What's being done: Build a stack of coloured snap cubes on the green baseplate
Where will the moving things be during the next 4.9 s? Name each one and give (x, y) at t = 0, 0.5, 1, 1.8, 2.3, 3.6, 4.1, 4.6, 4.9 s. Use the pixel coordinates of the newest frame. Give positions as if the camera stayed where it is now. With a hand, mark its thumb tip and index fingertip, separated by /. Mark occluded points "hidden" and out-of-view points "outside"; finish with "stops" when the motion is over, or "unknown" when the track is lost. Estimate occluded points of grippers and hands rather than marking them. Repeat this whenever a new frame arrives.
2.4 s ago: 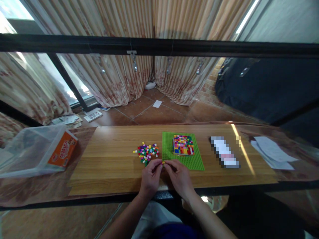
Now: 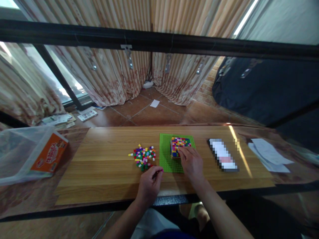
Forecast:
magenta snap cube: (162, 171) (163, 171) (163, 172) (164, 171) (180, 149) hidden hidden hidden hidden
left hand: (163, 173)/(164, 171) (163, 173)/(165, 172) (163, 173)/(164, 171) (161, 174)/(162, 167) (162, 174)/(164, 169) (131, 161)/(132, 153) (135, 160)/(134, 153) (165, 171)/(166, 168) (171, 172)/(173, 174)
right hand: (180, 151)/(177, 149) (179, 151)/(177, 149) (180, 151)/(175, 150) (166, 172)/(162, 172) (181, 150)/(179, 150) (155, 149)/(151, 150) (151, 150)/(148, 152) (167, 168)/(163, 167) (174, 170)/(169, 170)

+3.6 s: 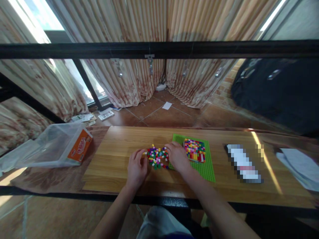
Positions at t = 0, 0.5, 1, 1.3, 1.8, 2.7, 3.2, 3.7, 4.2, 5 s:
dark purple snap cube: hidden hidden (178, 169) (184, 171) (200, 152) hidden hidden hidden hidden hidden
white snap cube: hidden hidden hidden hidden (181, 159) (187, 163) (192, 166) (201, 157) (198, 150) hidden
left hand: (145, 159)/(146, 151) (149, 158)/(149, 152) (179, 171)/(179, 170) (184, 174)/(187, 176) (181, 161)/(183, 161) (186, 164)/(189, 165) (193, 167)/(194, 167) (192, 162)/(194, 165) (167, 167)/(170, 166) (169, 167)/(172, 167)
right hand: (169, 150)/(164, 150) (165, 150)/(161, 152) (180, 169)/(177, 168) (187, 172)/(182, 171) (202, 155)/(198, 152) (195, 151)/(195, 151) (196, 167)/(190, 163) (202, 158)/(198, 158) (198, 152)/(195, 152) (200, 151)/(198, 149)

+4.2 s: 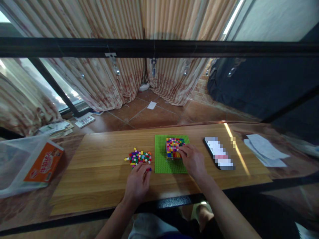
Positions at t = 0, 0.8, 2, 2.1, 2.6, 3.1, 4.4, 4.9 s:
blue snap cube: (150, 170) (151, 168) (172, 167) (172, 167) (180, 150) hidden hidden hidden
left hand: (149, 171)/(153, 169) (151, 170)/(155, 169) (172, 169)/(170, 161) (173, 169)/(171, 162) (152, 163)/(154, 159) (144, 159)/(147, 157) (174, 167)/(178, 163) (177, 171)/(181, 167)
right hand: (179, 150)/(176, 151) (180, 149)/(179, 147) (173, 168)/(170, 167) (174, 169)/(172, 168) (182, 151)/(179, 152) (180, 150)/(177, 149) (177, 165)/(174, 161) (179, 169)/(175, 164)

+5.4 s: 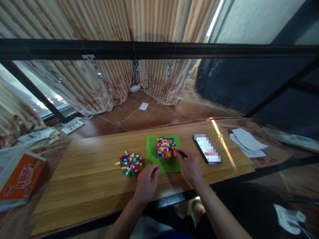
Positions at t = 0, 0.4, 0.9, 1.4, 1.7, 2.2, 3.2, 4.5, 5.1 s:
red snap cube: hidden hidden hidden hidden (161, 173) (172, 149) hidden hidden hidden
left hand: (159, 170)/(161, 169) (158, 171)/(161, 170) (158, 171)/(160, 168) (158, 171)/(159, 165) (160, 173)/(160, 164) (158, 171)/(160, 165) (152, 180)/(155, 175) (139, 179)/(143, 175) (140, 179)/(143, 175)
right hand: (177, 152)/(174, 151) (172, 150)/(171, 149) (171, 150)/(171, 146) (162, 171)/(155, 169) (163, 172)/(159, 172) (175, 150)/(172, 150) (158, 158)/(154, 157) (177, 150)/(175, 150) (174, 151)/(174, 146)

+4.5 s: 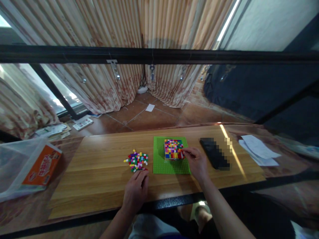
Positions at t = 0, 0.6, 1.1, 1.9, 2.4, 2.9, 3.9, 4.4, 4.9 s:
left hand: (146, 177)/(149, 174) (147, 177)/(150, 173) (147, 178)/(151, 175) (146, 177)/(150, 176) (146, 178)/(151, 175) (147, 178)/(150, 176) (139, 181)/(144, 184) (141, 181)/(147, 184) (142, 181)/(147, 184)
right hand: (185, 152)/(182, 151) (181, 152)/(181, 147) (173, 155)/(172, 153) (166, 163)/(160, 160) (184, 151)/(185, 147) (183, 150)/(187, 146) (148, 171)/(146, 172) (166, 159)/(164, 159) (168, 152)/(165, 152)

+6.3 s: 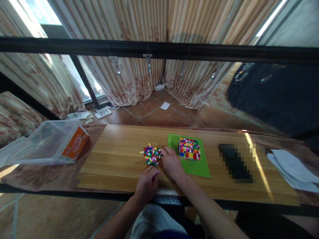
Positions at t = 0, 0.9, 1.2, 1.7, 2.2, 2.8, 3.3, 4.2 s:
small snap cube: hidden hidden hidden (163, 160) (184, 157) (184, 149) (186, 148) hidden
left hand: (156, 174)/(160, 177) (156, 174)/(160, 178) (155, 174)/(160, 177) (148, 168)/(152, 166) (152, 169)/(156, 168) (153, 169)/(157, 169) (153, 170)/(158, 170) (154, 170)/(158, 171)
right hand: (163, 157)/(158, 152) (165, 162)/(161, 161) (162, 165)/(159, 164) (166, 161)/(162, 163) (185, 157)/(183, 156) (186, 152)/(182, 151) (187, 151)/(185, 148) (164, 163)/(161, 162)

